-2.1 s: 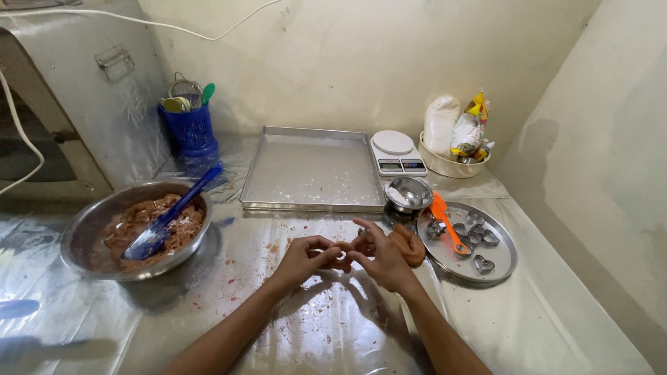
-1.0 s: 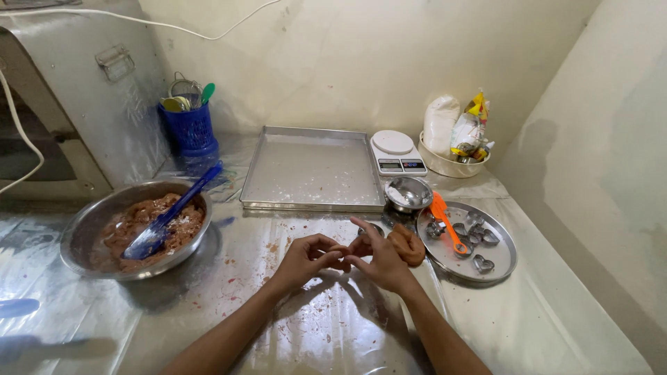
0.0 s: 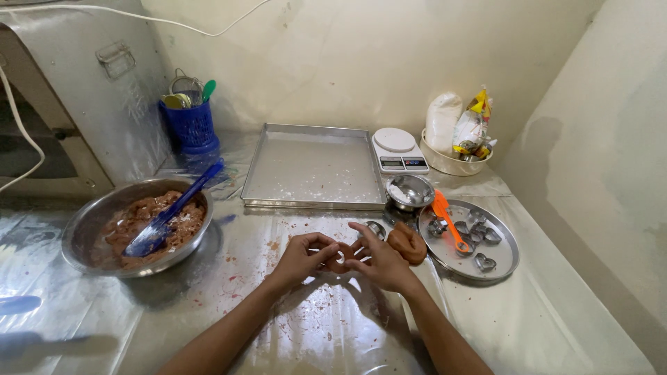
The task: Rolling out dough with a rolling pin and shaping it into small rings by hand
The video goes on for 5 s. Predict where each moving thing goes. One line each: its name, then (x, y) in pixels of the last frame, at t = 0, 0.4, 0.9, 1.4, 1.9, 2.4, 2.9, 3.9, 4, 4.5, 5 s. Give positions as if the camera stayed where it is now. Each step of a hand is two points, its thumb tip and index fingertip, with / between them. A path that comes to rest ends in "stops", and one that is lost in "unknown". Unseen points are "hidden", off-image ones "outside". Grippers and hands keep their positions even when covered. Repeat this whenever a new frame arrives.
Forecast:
brown dough ring: (339, 258) (340, 258) (339, 259) (324, 246) (325, 241) (323, 239) (324, 240) (327, 244) (326, 244) (329, 245) (333, 247)
left hand: (339, 247)/(338, 245) (341, 250)/(340, 248) (341, 252)/(340, 248) (321, 229)/(323, 231) (315, 226)/(320, 223) (312, 224)/(317, 221) (311, 224)/(317, 221) (317, 231)/(324, 227) (317, 232)/(324, 227) (320, 233)/(328, 228) (329, 240)/(333, 229)
right hand: (346, 264)/(349, 223) (349, 250)/(353, 213) (350, 246)/(354, 215) (352, 266)/(343, 245) (349, 269)/(339, 249) (354, 260)/(345, 240) (355, 261)/(344, 244) (354, 260)/(343, 246) (355, 260)/(343, 247) (352, 247)/(345, 233) (345, 253)/(349, 219)

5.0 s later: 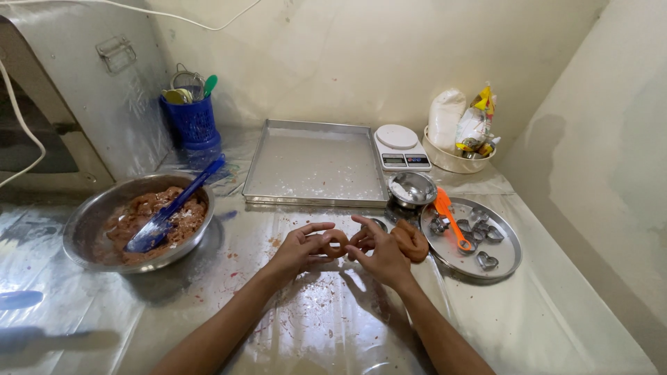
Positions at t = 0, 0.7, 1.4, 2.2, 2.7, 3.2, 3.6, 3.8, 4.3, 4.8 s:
brown dough ring: (335, 244) (335, 257) (337, 253) (333, 233) (290, 233) (310, 240) stops
left hand: (330, 237)/(334, 226) (338, 248)/(337, 242) (342, 247)/(339, 242) (333, 229)/(330, 222) (288, 223)/(285, 214) (312, 229)/(309, 222) (310, 230)/(311, 223) (310, 228)/(311, 221) (302, 229)/(307, 222) (304, 233)/(309, 230)
right hand: (346, 250)/(350, 216) (345, 248)/(348, 215) (347, 248)/(352, 212) (340, 227)/(352, 190) (295, 225)/(304, 192) (317, 230)/(321, 199) (322, 228)/(324, 199) (322, 228)/(324, 199) (326, 229)/(319, 208) (351, 240)/(342, 229)

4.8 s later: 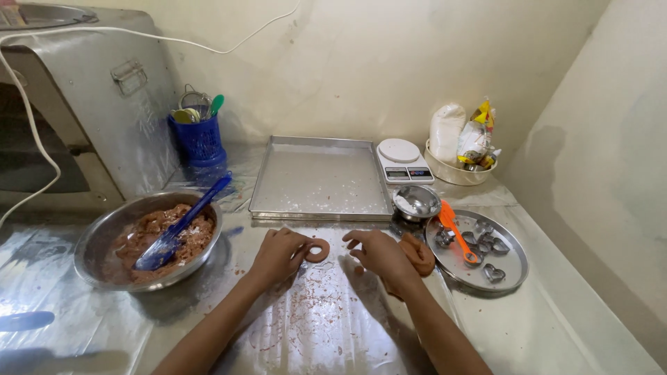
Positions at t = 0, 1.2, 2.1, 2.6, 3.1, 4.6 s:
flattened piece of brown dough: (394, 291) (397, 279) (346, 272) (340, 266) (341, 261) (340, 269)
left hand: (308, 248)/(313, 244) (331, 260)/(337, 257) (340, 265)/(339, 258) (341, 256)/(339, 247) (338, 249)/(337, 250) (339, 257)/(339, 253)
right hand: (355, 253)/(346, 242) (397, 276)/(402, 267) (352, 277)/(351, 252) (340, 276)/(342, 268) (336, 278)/(344, 271) (343, 267)/(341, 258)

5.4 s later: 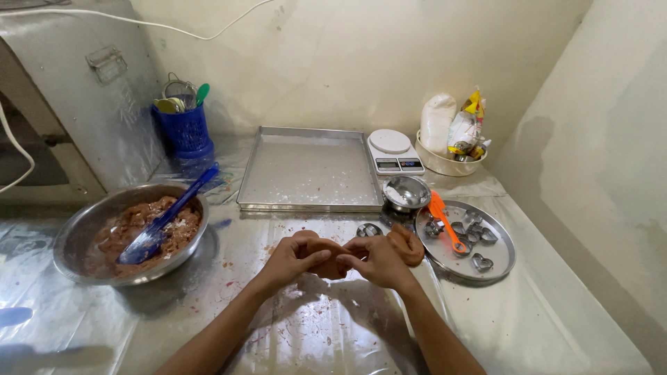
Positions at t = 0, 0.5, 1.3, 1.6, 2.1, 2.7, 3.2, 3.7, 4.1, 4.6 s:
flattened piece of brown dough: (328, 259) (330, 255) (336, 267) (338, 266) (339, 268) (332, 254) (332, 251) (329, 250) (329, 245) (335, 256)
left hand: (337, 253)/(337, 247) (319, 228)/(329, 242) (325, 258)/(326, 257) (319, 234)/(329, 253) (332, 256)/(331, 254) (329, 250)/(328, 237) (334, 276)/(334, 232) (328, 263)/(332, 235) (330, 262)/(330, 231) (331, 266)/(333, 230)
right hand: (340, 256)/(338, 256) (343, 253)/(341, 243) (348, 265)/(344, 258) (351, 243)/(347, 253) (348, 244)/(346, 258) (343, 258)/(343, 252) (343, 256)/(335, 231) (342, 258)/(339, 236) (342, 253)/(341, 233) (343, 265)/(347, 227)

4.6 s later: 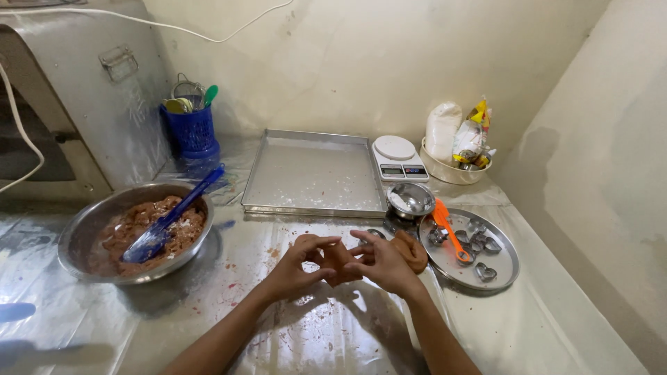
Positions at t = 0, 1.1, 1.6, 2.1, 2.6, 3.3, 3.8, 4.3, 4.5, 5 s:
flattened piece of brown dough: (338, 261) (333, 265) (331, 260) (331, 266) (330, 273) (333, 263) (332, 269) (338, 259) (336, 260) (334, 252)
left hand: (334, 271)/(337, 234) (307, 229)/(334, 247) (323, 244)/(332, 235) (319, 242)/(336, 239) (321, 241)/(336, 247) (331, 259)/(334, 240) (339, 266)/(337, 252) (324, 242)/(337, 253) (330, 248)/(334, 253) (334, 252)/(334, 235)
right hand: (346, 271)/(350, 232) (336, 274)/(335, 237) (346, 261)/(347, 247) (347, 262)/(352, 249) (349, 265)/(341, 262) (343, 258)/(349, 249) (340, 253)/(344, 247) (345, 250)/(340, 243) (347, 257)/(333, 251) (339, 258)/(344, 247)

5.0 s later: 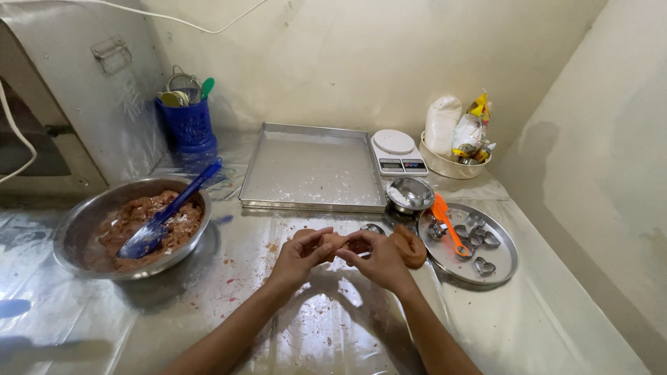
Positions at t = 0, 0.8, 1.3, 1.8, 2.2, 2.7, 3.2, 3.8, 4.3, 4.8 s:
flattened piece of brown dough: (332, 246) (334, 248) (307, 227) (303, 244) (277, 232) (263, 231) (266, 236) (262, 238) (266, 243) (288, 253)
left hand: (332, 246)/(332, 229) (341, 258)/(338, 234) (305, 219)/(306, 218) (312, 229)/(313, 228) (285, 208)/(287, 217) (261, 204)/(272, 218) (265, 206)/(275, 219) (262, 208)/(271, 230) (263, 208)/(279, 232) (287, 217)/(292, 254)
right hand: (338, 252)/(342, 242) (343, 249)/(343, 238) (353, 255)/(357, 243) (350, 263)/(349, 259) (345, 265)/(344, 255) (304, 240)/(302, 232) (303, 239)/(300, 235) (279, 233)/(276, 230) (313, 225)/(310, 222) (333, 261)/(331, 260)

